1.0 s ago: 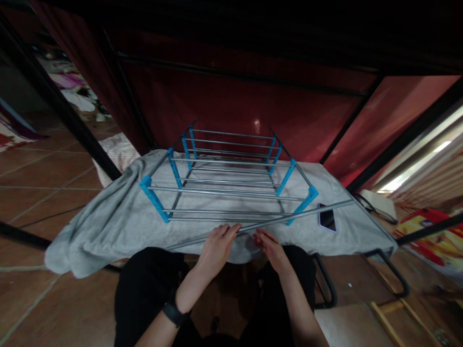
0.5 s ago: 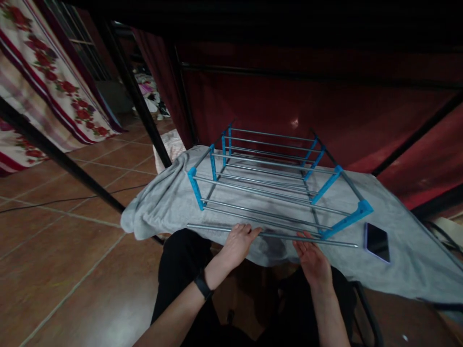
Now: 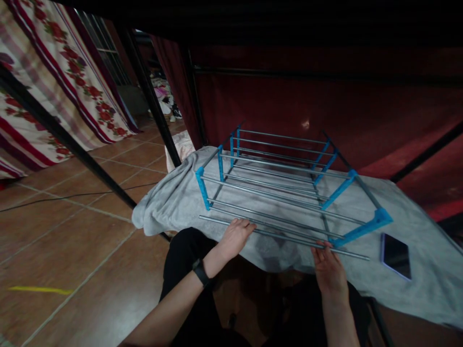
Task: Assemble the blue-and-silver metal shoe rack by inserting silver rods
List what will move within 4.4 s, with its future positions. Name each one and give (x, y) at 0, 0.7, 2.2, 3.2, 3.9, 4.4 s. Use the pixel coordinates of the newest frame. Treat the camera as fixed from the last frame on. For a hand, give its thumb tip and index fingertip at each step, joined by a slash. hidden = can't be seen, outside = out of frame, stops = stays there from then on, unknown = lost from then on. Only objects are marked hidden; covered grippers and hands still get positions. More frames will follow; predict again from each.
long silver metal rod: (276, 235) (275, 230) (270, 227) (262, 224) stops
left hand: (249, 232)/(256, 230) (231, 220)/(235, 219) (248, 224)/(251, 222) (246, 224)/(245, 223) (247, 226)/(247, 224) (248, 228)/(246, 227)
right hand: (326, 249)/(328, 247) (336, 245)/(337, 246) (334, 239)/(335, 242) (333, 238)/(335, 238) (335, 236)/(337, 244) (332, 235)/(334, 240)

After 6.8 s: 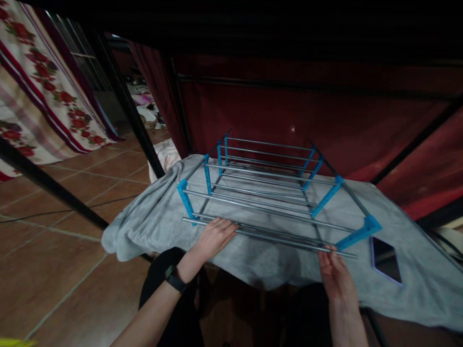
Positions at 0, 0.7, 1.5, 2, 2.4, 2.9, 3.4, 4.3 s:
long silver metal rod: (265, 236) (256, 227) (276, 249) (280, 261) (272, 255) (254, 243) (229, 243) (297, 183)
left hand: (235, 234)/(237, 231) (232, 231)/(233, 225) (217, 241)/(215, 243) (213, 247)/(216, 236) (207, 234)/(203, 231) (188, 224)/(188, 226) (210, 231)/(210, 232) (259, 273)/(264, 266)
right hand: (331, 252)/(334, 252) (348, 237)/(343, 235) (372, 254)/(361, 260) unknown

